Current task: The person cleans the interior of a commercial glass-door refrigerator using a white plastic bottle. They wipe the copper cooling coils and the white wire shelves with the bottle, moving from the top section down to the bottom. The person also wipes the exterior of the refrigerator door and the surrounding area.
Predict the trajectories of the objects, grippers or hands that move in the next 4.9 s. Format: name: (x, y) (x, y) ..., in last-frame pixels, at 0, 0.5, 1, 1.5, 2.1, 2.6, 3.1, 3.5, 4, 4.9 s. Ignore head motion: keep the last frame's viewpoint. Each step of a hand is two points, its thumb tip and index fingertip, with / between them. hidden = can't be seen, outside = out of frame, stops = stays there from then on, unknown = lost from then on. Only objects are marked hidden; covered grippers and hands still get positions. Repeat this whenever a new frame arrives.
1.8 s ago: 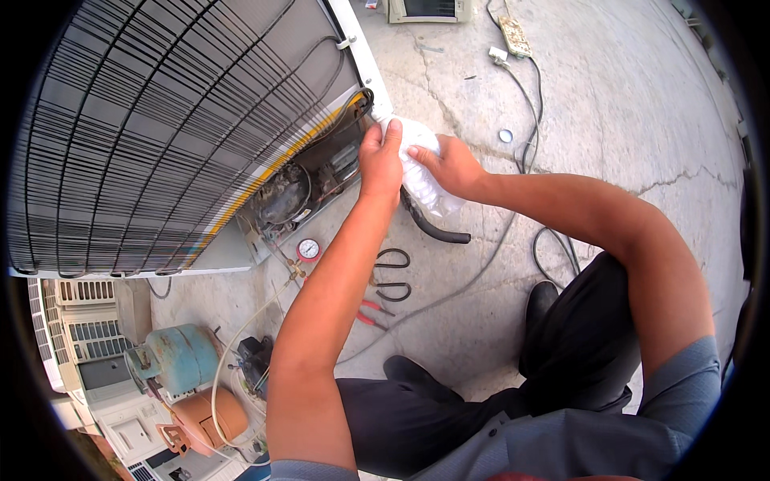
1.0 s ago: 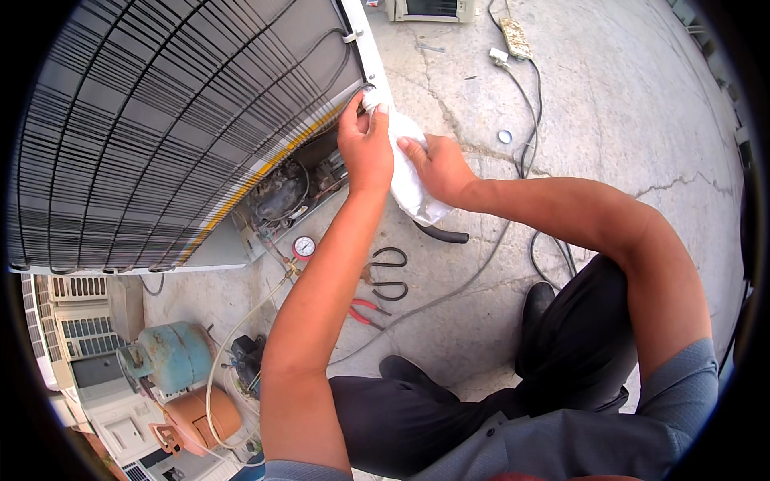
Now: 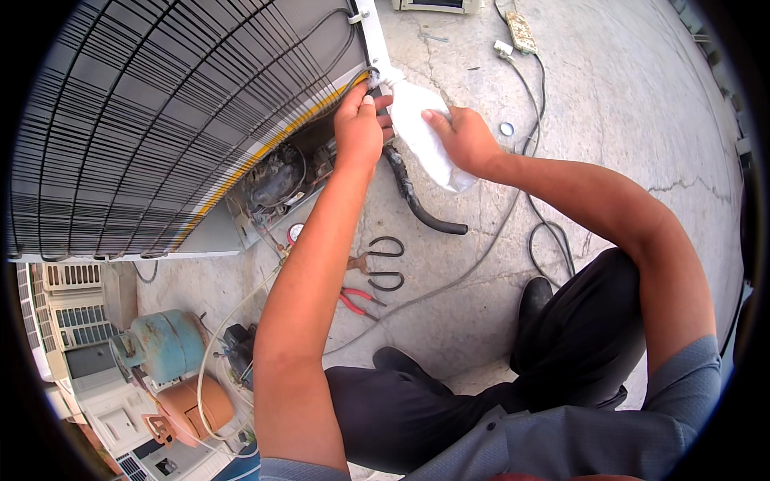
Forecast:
clear plastic bottle with white foam: (428, 136) (426, 135) (419, 129) (439, 106) (429, 110) (434, 121) (427, 121) (455, 123) (501, 135) (485, 123)
left hand: (369, 96)/(371, 83) (369, 100)/(370, 85) (368, 97)/(372, 79) (365, 89)/(366, 71) (362, 85)/(363, 71) (363, 101)/(368, 88) (377, 92)/(386, 82) (384, 92)/(374, 81) stops
right hand: (425, 113)/(443, 133) (425, 120)/(447, 134) (421, 121)/(445, 130) (444, 100)/(462, 112) (438, 105)/(458, 117) (440, 115)/(461, 125) (435, 116)/(458, 123) (456, 116)/(473, 118) (496, 114)/(501, 136) (477, 102)/(490, 126)

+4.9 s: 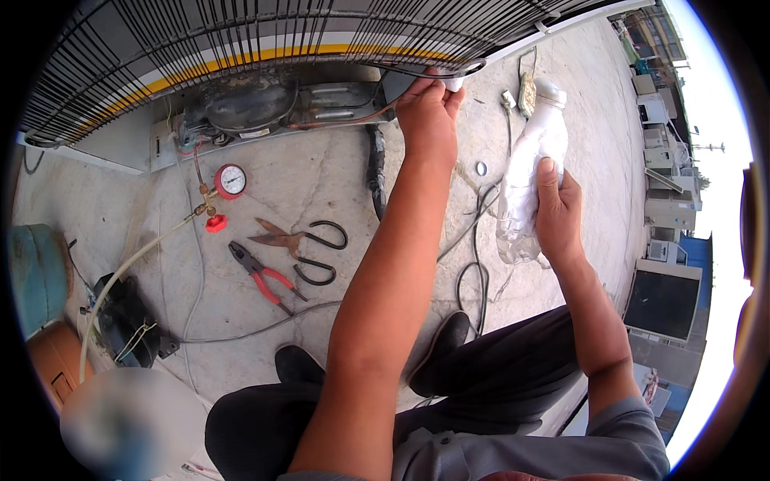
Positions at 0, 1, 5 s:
clear plastic bottle with white foam: (531, 176) (579, 193) (570, 166)
left hand: (438, 80)/(436, 69) (413, 69)/(418, 61) (431, 75)/(423, 59)
right hand: (546, 160)/(525, 177) (624, 149)/(590, 149) (593, 143)/(576, 139)

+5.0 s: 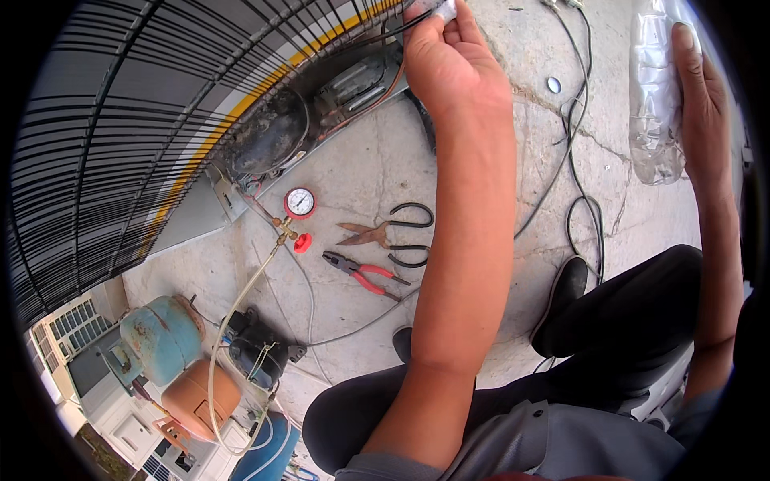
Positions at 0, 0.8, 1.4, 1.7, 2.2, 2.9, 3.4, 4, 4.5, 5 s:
clear plastic bottle with white foam: (659, 79) (709, 113) (711, 100) (697, 87) (686, 81) (679, 76) (681, 77) (704, 92) (721, 109) (728, 117)
left hand: (443, 12)/outside (425, 20)/(420, 5) (432, 37)/(428, 19) (428, 39)/(423, 26) (418, 13)/outside (409, 11)/outside (409, 7)/outside (399, 5)/outside (397, 54)/(413, 42) (410, 8)/outside

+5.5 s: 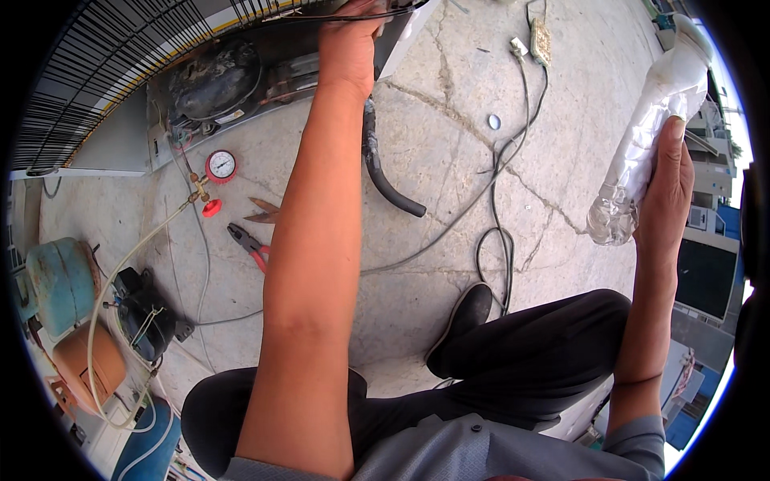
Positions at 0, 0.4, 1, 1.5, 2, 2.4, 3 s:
clear plastic bottle with white foam: (648, 132) (642, 129) (637, 122) (630, 116) (620, 109) (604, 107) (603, 104)
left hand: (381, 3)/outside (388, 8)/outside (386, 8)/outside (388, 18)/(382, 5) (399, 21)/(401, 16) (393, 19)/(393, 11) (388, 19)/(393, 10)
right hand: (670, 127)/(635, 119) (660, 122)/(630, 122) (659, 111)/(625, 110) (648, 104)/(618, 102) (642, 94)/(607, 100) (626, 89)/(592, 99) (625, 87)/(590, 97)

